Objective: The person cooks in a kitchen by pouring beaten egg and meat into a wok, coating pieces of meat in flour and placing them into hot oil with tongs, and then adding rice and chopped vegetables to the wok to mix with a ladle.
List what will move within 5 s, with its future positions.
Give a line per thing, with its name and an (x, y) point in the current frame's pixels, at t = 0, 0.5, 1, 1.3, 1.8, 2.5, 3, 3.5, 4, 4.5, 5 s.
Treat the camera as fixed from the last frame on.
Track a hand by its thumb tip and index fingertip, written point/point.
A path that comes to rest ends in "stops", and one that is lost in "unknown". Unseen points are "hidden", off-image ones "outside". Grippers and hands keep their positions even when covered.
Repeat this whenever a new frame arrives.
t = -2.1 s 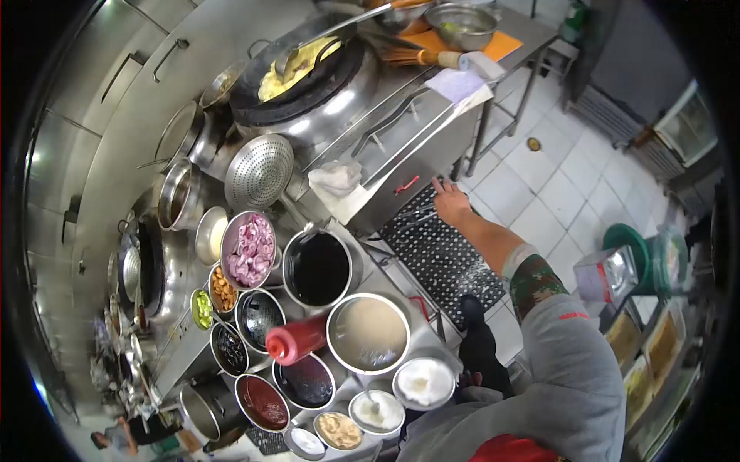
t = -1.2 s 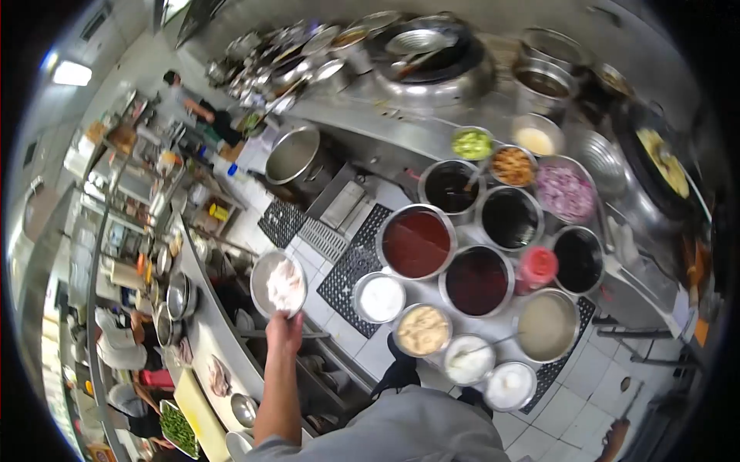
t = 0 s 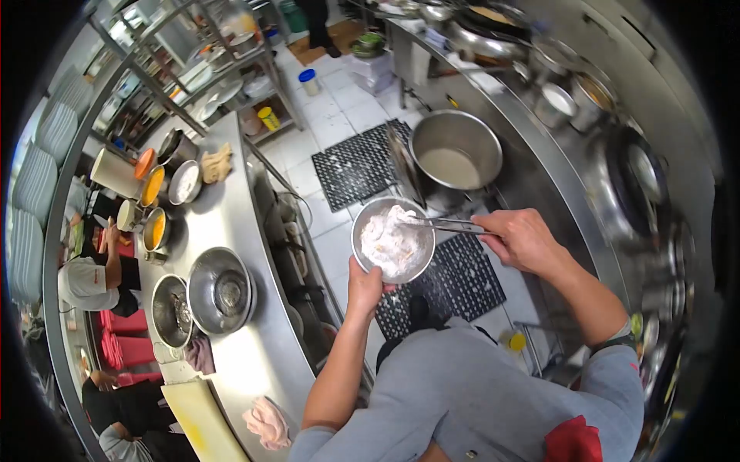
metal tongs: (449, 225) (351, 74) outside (490, 4) outside outside outside outside outside outside outside
steel bowl of flour: (393, 240) (310, 123) (364, 36) (349, 40) (351, 20) (379, 5) (409, 3) (401, 5) outside outside outside
flour-coated meat piece: (401, 218) (307, 72) outside outside outside hidden hidden hidden hidden hidden hidden
left hand: (377, 267)/(368, 249) (304, 142)/(297, 133) (347, 47)/(351, 45) (334, 44)/(337, 43) (339, 24)/(342, 25) (366, 10)/(370, 11) (393, 5)/(397, 6) (388, 7)/(391, 8) (383, 1)/(386, 1) outside outside/(398, 0)
right hand: (488, 238)/(480, 223) (375, 83)/(375, 78) outside (493, 9)/(498, 11) outside outside outside/(507, 1) outside outside outside outside/(497, 1)

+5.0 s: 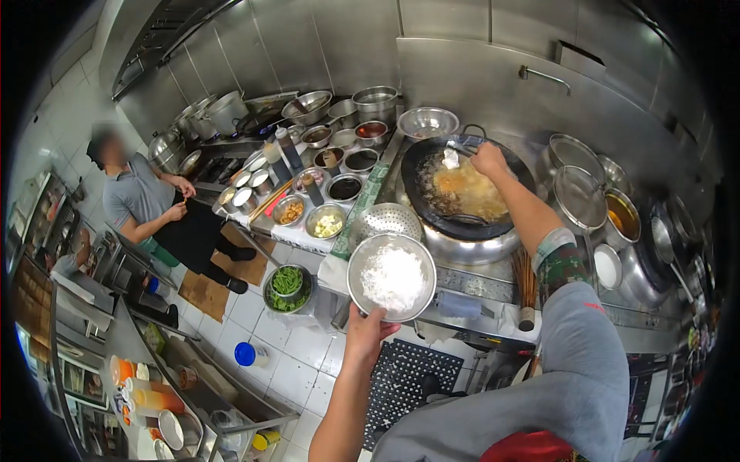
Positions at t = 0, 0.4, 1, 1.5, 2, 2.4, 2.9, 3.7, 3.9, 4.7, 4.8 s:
metal tongs: (465, 149) (446, 230) (461, 211) (498, 184) (531, 271) (570, 298) (562, 335) stops
steel bowl of flour: (391, 277) (375, 287) (381, 281) (371, 301) (294, 393) (291, 409) (363, 372) (342, 364) (333, 367) (318, 366) (315, 369)
wire mesh strainer: (579, 198) (579, 198) (579, 198) (579, 198) (579, 198) (579, 198) (581, 197) (507, 156) (488, 145) (439, 151) (445, 139)
left hand: (383, 308)/(371, 295) (367, 318)/(355, 305) (372, 315)/(359, 298) (361, 335)/(349, 320) (294, 420)/(287, 408) (289, 435)/(284, 423) (354, 404)/(343, 386) (337, 396)/(327, 379) (330, 397)/(320, 380) (313, 395)/(305, 379) (310, 397)/(303, 382)
right hand: (476, 154)/(480, 153) (463, 251)/(461, 234) (488, 254)/(486, 238) (512, 204)/(519, 198) (532, 301)/(544, 295) (562, 332)/(571, 332) (596, 270)/(588, 266) (537, 237)/(533, 232) (541, 236)/(536, 220) (511, 248)/(504, 232) (519, 244)/(513, 226)

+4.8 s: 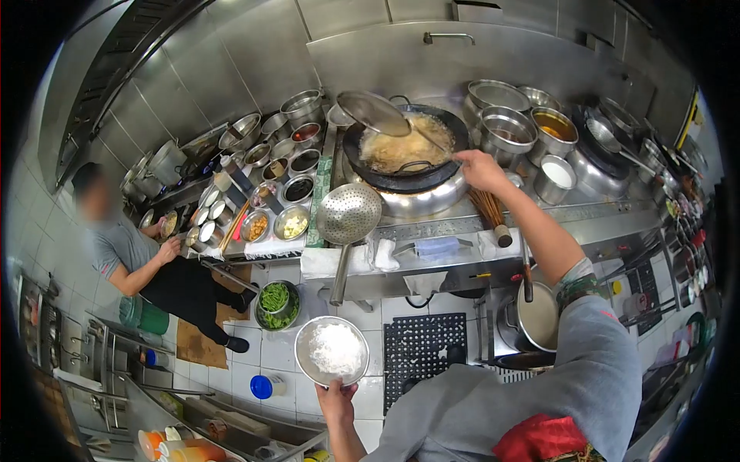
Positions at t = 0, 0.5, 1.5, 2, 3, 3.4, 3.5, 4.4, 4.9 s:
steel bowl of flour: (332, 351) (346, 339) (330, 364) (321, 365) (317, 371) (322, 371) (321, 371) (325, 374) (322, 378)
wire mesh strainer: (373, 113) (412, 142) (428, 144) stops
left hand: (339, 380)/(325, 369) (348, 369)/(337, 356) (352, 372)/(341, 362) (349, 373)/(338, 363) (346, 380)/(335, 371) (350, 380)/(339, 372) (350, 380)/(339, 371) (351, 382)/(341, 372) (349, 387)/(338, 375)
right hand: (465, 167)/(455, 156) (464, 189)/(468, 174) (483, 276)/(488, 280) stops

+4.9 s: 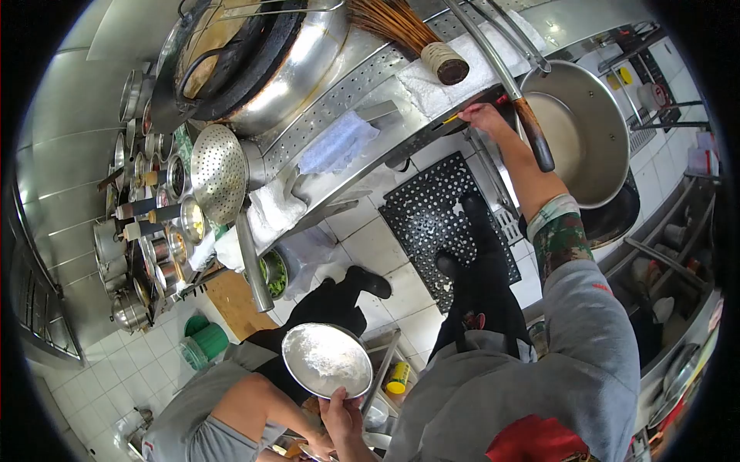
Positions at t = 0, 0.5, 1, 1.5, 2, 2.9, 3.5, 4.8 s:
steel bowl of flour: (327, 362) (326, 361) (332, 356) (433, 304) (652, 377) (624, 436) (624, 436) hidden
left hand: (341, 391)/(328, 376) (343, 391)/(328, 377) (347, 388)/(332, 373) (425, 349)/(412, 318) (647, 380)/(657, 361) unknown
right hand: (456, 115)/(462, 115) (457, 115)/(463, 115) (462, 123)/(469, 125) (514, 354)/(515, 343) (606, 386)/(606, 374) unknown

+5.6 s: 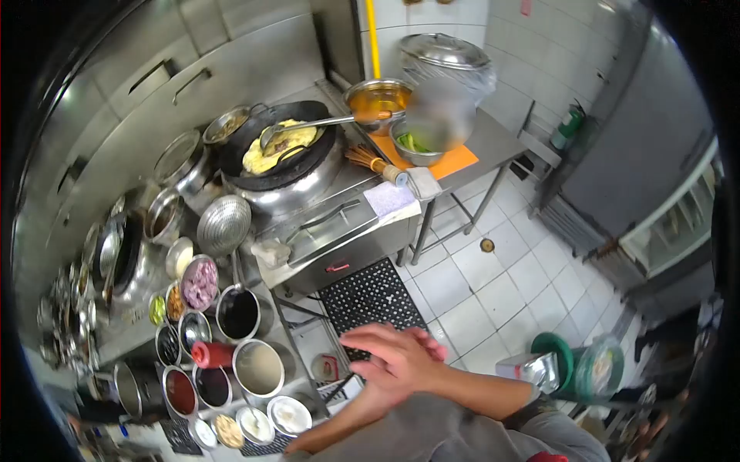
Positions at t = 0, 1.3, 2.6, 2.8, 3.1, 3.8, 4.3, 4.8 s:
long steel ladle: (310, 125) (293, 111) (293, 101) (291, 99) (287, 112) (263, 151) hidden hidden
egg omelette: (277, 146) (277, 146) (260, 123) (273, 147) stops
left hand: (392, 340)/(431, 340) (290, 152)/(277, 144) (302, 172)/(295, 173) (290, 155)/(284, 157) (289, 152)/(277, 145) (314, 357)/(307, 363) outside outside
right hand: (359, 364)/(347, 340) (349, 112)/(341, 105) (349, 99)/(334, 94) (349, 105)/(335, 97) (339, 114)/(326, 108) (282, 245)/(263, 251) (374, 437)/(369, 439) outside

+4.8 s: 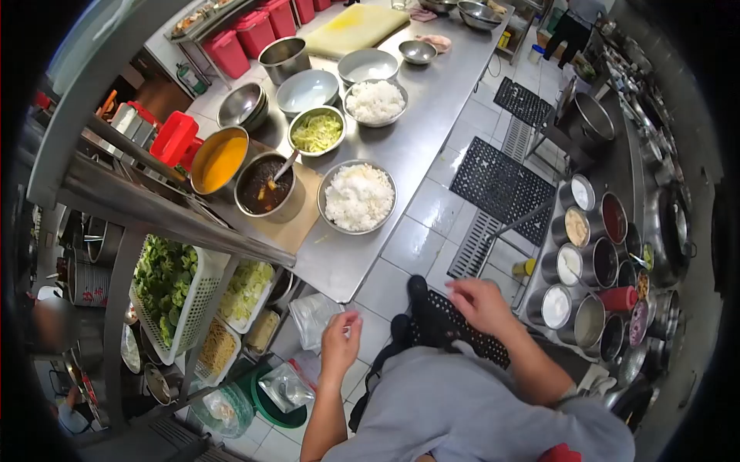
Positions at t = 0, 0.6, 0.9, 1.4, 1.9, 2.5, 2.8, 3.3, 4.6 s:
long steel ladle: hidden hidden hidden hidden hidden outside outside hidden (645, 441)
steel bowl of rice: (356, 198) (356, 198) (356, 198) (358, 202) (440, 303) (614, 382) (647, 413) (625, 442) (467, 143)
left hand: (358, 319)/(355, 315) (318, 241)/(313, 236) (346, 313)/(345, 316) (338, 349)/(325, 335) (409, 326)/(409, 326) (605, 384)/(604, 384) (645, 402)/(643, 402) (629, 430)/(629, 428) (457, 162)/(455, 161)
right hand: (453, 297)/(451, 287) (386, 233)/(380, 228) (398, 174)/(396, 173) (391, 187)/(400, 192) (481, 302)/(485, 310) outside outside outside (629, 424)/(633, 416)

